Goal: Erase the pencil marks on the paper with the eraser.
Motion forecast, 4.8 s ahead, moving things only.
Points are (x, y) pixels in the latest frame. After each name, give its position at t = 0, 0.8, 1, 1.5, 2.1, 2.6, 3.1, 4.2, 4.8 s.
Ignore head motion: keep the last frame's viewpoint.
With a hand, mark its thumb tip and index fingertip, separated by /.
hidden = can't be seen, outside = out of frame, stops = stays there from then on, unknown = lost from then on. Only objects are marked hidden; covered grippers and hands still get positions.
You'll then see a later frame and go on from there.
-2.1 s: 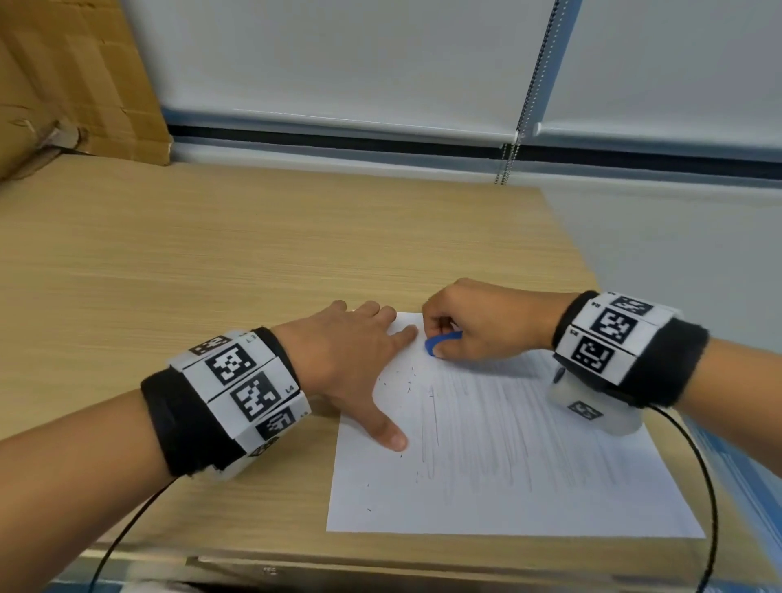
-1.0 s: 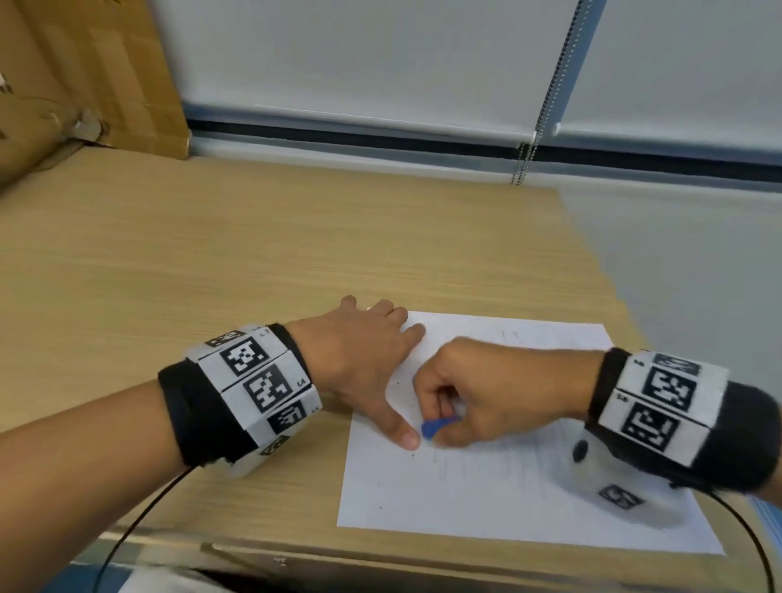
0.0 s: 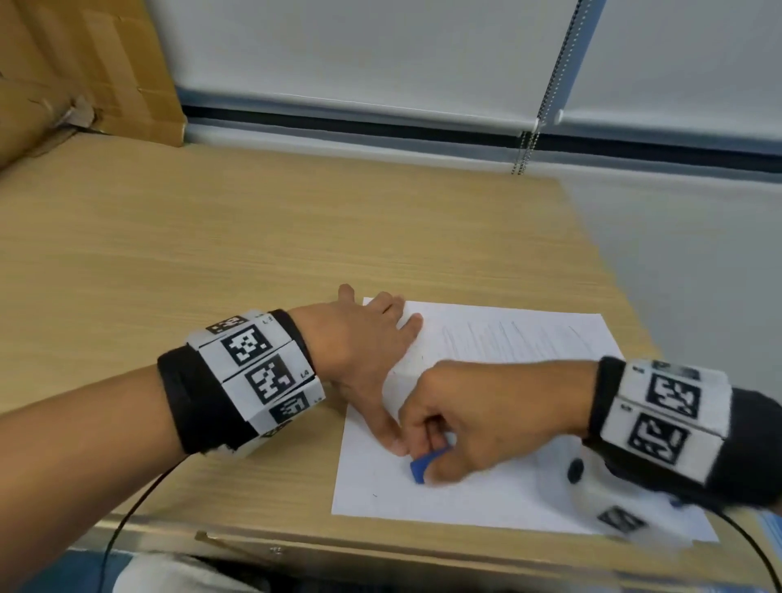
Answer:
small blue eraser: (426, 465) (432, 395) (434, 383) (443, 448) (444, 405) (444, 375) (445, 414) (562, 487) (564, 472)
left hand: (397, 451)/(419, 311) (398, 458)/(419, 315) (399, 459)/(421, 316) (397, 458)/(415, 312) (397, 460)/(417, 312) (398, 460)/(417, 312) (399, 457)/(416, 310) (399, 443)/(415, 310) (458, 588)/(511, 459)
right hand: (415, 465)/(421, 454) (425, 410)/(434, 402) (425, 393)/(433, 387) (434, 453)/(438, 445) (438, 412)/(445, 406) (439, 388)/(446, 381) (438, 422)/(445, 416) (525, 492)/(530, 494) (533, 481)/(530, 457)

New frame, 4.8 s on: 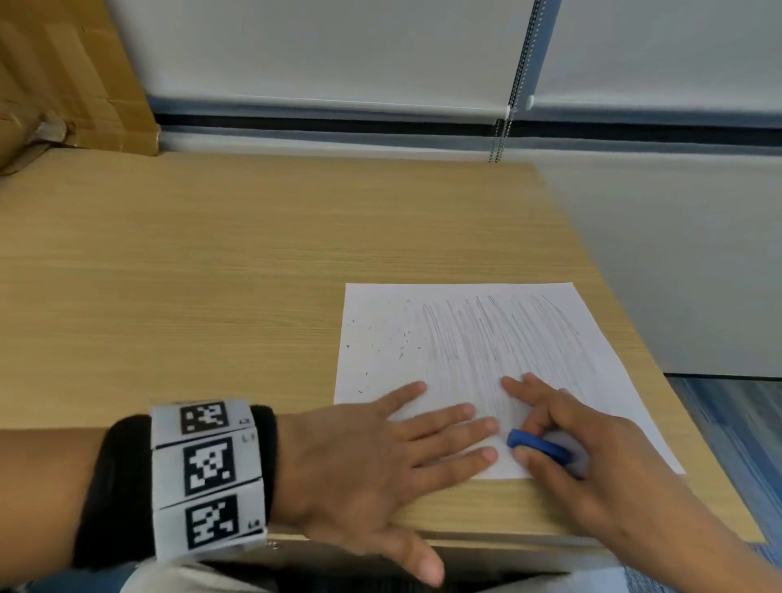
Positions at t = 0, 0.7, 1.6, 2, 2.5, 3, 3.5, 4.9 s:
small blue eraser: (539, 446) (541, 447) (540, 448) (541, 450) (484, 315) (414, 295) (421, 298) (429, 297)
left hand: (439, 564)/(489, 439) (389, 418)/(381, 323) (454, 403)/(453, 324) (437, 413)/(437, 325) (392, 382)/(389, 303) (391, 379)/(387, 303) (388, 381)/(386, 301) (385, 381)/(416, 287)
right hand: (513, 459)/(502, 434) (508, 458)/(510, 433) (510, 458)/(515, 447) (508, 451)/(515, 431) (465, 323)/(464, 321) (406, 301)/(402, 301) (410, 307)/(413, 305) (420, 304)/(428, 301)

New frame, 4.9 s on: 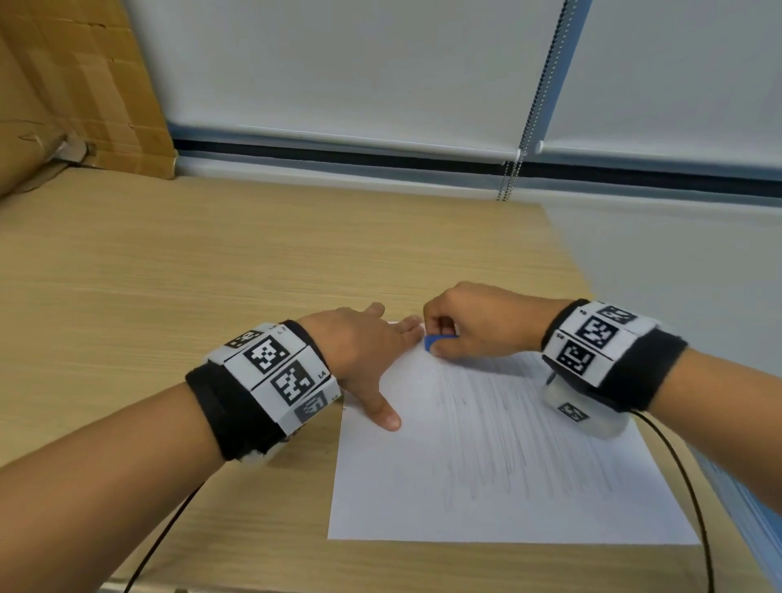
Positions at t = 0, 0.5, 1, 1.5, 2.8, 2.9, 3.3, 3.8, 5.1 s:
small blue eraser: (439, 340) (437, 365) (441, 344) hidden hidden hidden hidden hidden hidden
right hand: (429, 347)/(438, 344) (426, 366)/(443, 369) (433, 344)/(455, 354) (435, 338)/(466, 353) (434, 381)/(469, 392) (441, 360)/(472, 374) (428, 398)/(462, 409) (425, 374)/(458, 389) (425, 399)/(457, 407)

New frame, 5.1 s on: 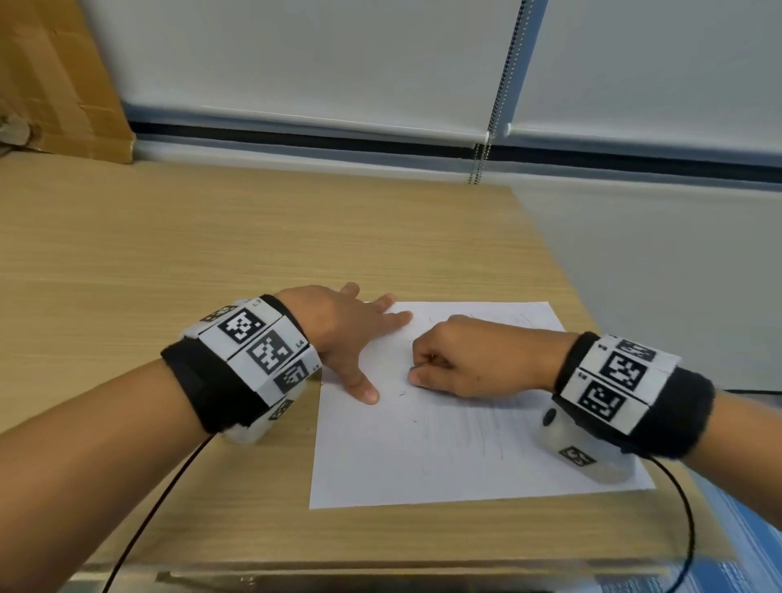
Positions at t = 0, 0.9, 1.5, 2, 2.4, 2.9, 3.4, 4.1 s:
left hand: (368, 405)/(408, 315) (389, 470)/(408, 330) (388, 470)/(407, 330) (389, 469)/(401, 325) stops
right hand: (403, 372)/(434, 379) (402, 436)/(432, 436) (411, 434)/(449, 433) (411, 434)/(444, 432) (421, 436)/(455, 431) (402, 387)/(439, 385) (409, 313)/(432, 317) (412, 338)/(445, 341)

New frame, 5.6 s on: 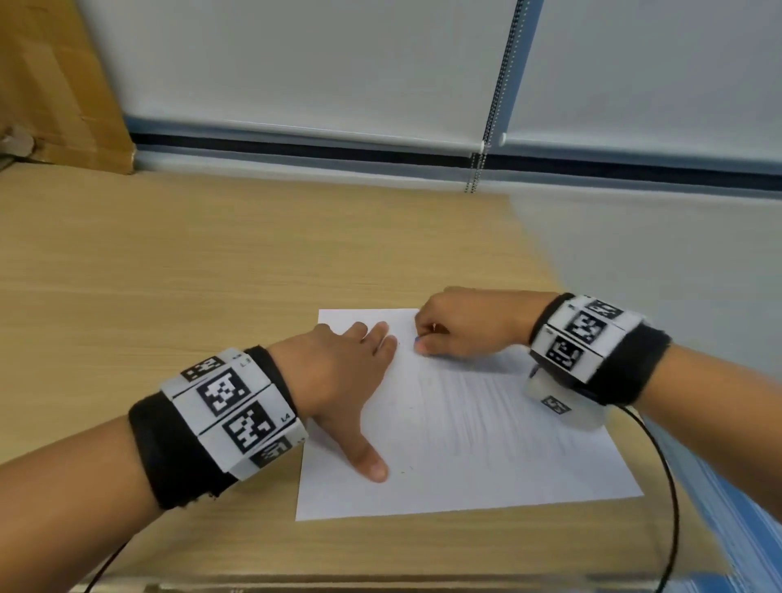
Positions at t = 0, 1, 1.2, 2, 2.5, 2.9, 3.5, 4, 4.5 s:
small blue eraser: hidden (424, 357) (422, 395) (425, 428) (437, 397) (446, 455) (437, 377) (444, 408) (445, 398)
right hand: (411, 343)/(439, 348) (414, 355)/(423, 346) (409, 395)/(419, 384) (414, 426)/(425, 415) (417, 403)/(436, 401) (425, 462)/(439, 452) (419, 386)/(439, 382) (425, 420)/(440, 412) (426, 402)/(443, 394)

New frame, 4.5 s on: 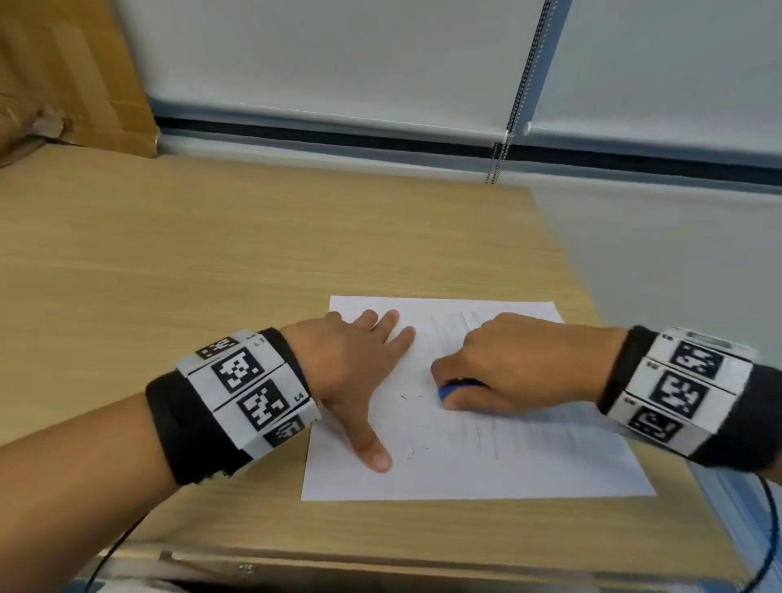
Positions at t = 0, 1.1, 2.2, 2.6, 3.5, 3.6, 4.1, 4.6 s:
small blue eraser: (457, 388) (445, 423) (458, 426) (567, 464) (570, 493) (568, 491) (568, 489) (559, 488)
left hand: (377, 469)/(412, 323) (378, 470)/(415, 323) (374, 469)/(414, 326) (365, 469)/(415, 326) (447, 581)/(482, 440) (393, 501)/(399, 379) (407, 436)/(392, 348) (436, 393)/(412, 322)
right hand: (438, 391)/(456, 384) (425, 421)/(442, 414) (444, 418)/(461, 412) (544, 462)/(562, 475) (563, 505)/(518, 449) (558, 502)/(516, 451) (554, 490)/(523, 447) (536, 467)/(518, 434)

